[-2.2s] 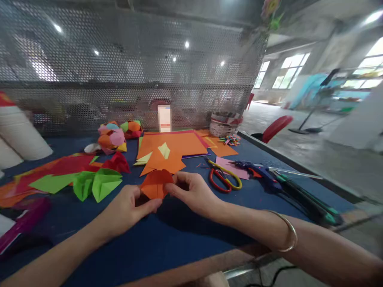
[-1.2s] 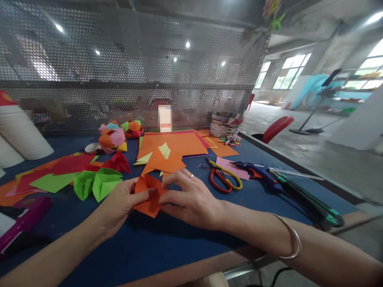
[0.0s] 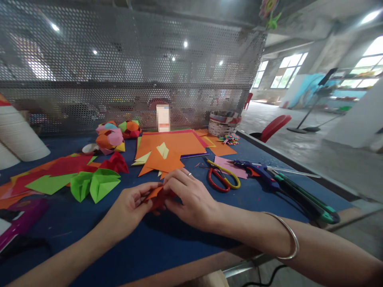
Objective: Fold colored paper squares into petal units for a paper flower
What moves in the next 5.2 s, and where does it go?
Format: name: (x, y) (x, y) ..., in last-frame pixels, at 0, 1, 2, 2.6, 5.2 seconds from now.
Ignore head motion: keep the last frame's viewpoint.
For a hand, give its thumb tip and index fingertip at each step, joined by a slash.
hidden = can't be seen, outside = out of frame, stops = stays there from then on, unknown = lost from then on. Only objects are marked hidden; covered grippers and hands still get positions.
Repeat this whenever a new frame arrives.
orange folded paper petal: (156, 196) (152, 196) (168, 168) (168, 167) (152, 180)
right hand: (167, 197)/(165, 196) (161, 199)/(170, 209) (169, 171)/(173, 177) (166, 174)/(168, 171) (170, 177)/(170, 187)

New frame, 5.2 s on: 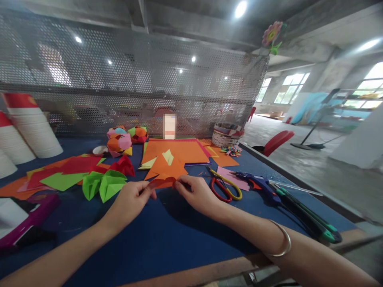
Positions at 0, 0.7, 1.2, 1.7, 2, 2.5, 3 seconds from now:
orange folded paper petal: (163, 183) (133, 161) (131, 172) stops
orange folded paper triangle: (160, 168) (160, 168) (160, 168) (167, 169) (166, 169) (171, 173) (173, 168)
left hand: (158, 186)/(154, 190) (143, 172)/(142, 173) (162, 185)/(161, 179) unknown
right hand: (175, 183)/(175, 193) (175, 184)/(176, 192) (177, 184)/(175, 188) (174, 183)/(174, 172) (173, 182)/(173, 173) (172, 181)/(173, 172) (174, 175)/(173, 172)

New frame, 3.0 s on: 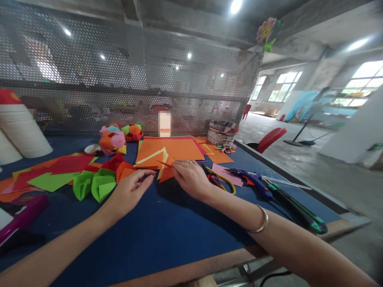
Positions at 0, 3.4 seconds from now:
orange folded paper triangle: (166, 166) (144, 214)
right hand: (169, 173)/(167, 170) (156, 207)/(163, 216)

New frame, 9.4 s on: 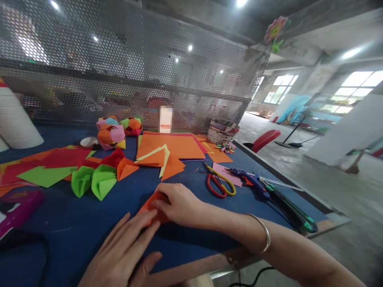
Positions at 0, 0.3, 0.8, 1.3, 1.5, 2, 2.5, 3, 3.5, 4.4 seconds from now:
orange folded paper triangle: (153, 210) (156, 194) (163, 183) (163, 182) (164, 181) (166, 176) (166, 180) (167, 176) (160, 190) (163, 183)
left hand: (154, 256)/(157, 225) (148, 192)/(140, 174) (167, 195)/(165, 194) (160, 193)/(158, 195) (157, 192)/(155, 194) (152, 181)/(151, 181) (157, 186)/(155, 186) (152, 178)/(150, 178) (164, 193)/(160, 195) (162, 190)/(158, 191)
right hand: (155, 204)/(159, 205) (161, 185)/(163, 189) (168, 176)/(168, 175) (167, 173)/(168, 173) (167, 172)/(168, 170) (172, 168)/(173, 166) (170, 171)/(171, 172) (172, 167)/(173, 166) (164, 182)/(162, 181) (169, 175)/(168, 175)

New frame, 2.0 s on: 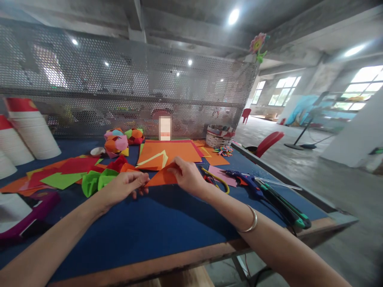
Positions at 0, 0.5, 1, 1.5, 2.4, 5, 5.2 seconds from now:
orange folded paper triangle: (162, 177) (162, 180) (163, 177) (155, 189) (158, 183) (155, 194) (157, 190)
left hand: (149, 181)/(149, 182) (154, 186)/(153, 187) (149, 179)/(149, 180) (159, 192)/(157, 194) (158, 189)/(155, 191) (161, 193)/(160, 195) (162, 195)/(160, 196)
right hand: (167, 170)/(168, 169) (165, 172)/(166, 173) (167, 169)/(168, 168) (159, 182)/(157, 181) (163, 175)/(163, 175) (159, 184)/(158, 184) (159, 184)/(159, 184)

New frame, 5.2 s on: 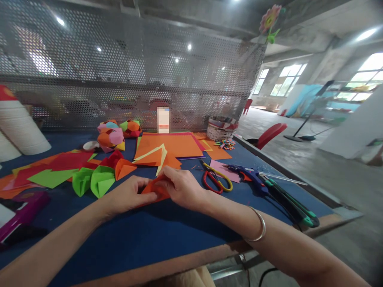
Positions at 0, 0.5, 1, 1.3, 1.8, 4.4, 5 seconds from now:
left hand: (161, 196)/(159, 196) (160, 197)/(158, 197) (155, 192)/(149, 196) (156, 193)/(149, 197) (157, 195)/(151, 198) (166, 203)/(156, 208) (166, 202)/(154, 209)
right hand: (158, 184)/(157, 184) (155, 185)/(156, 184) (155, 198)/(153, 174) (154, 200)/(152, 174) (154, 202)/(150, 175) (152, 184)/(162, 187) (155, 182)/(162, 186)

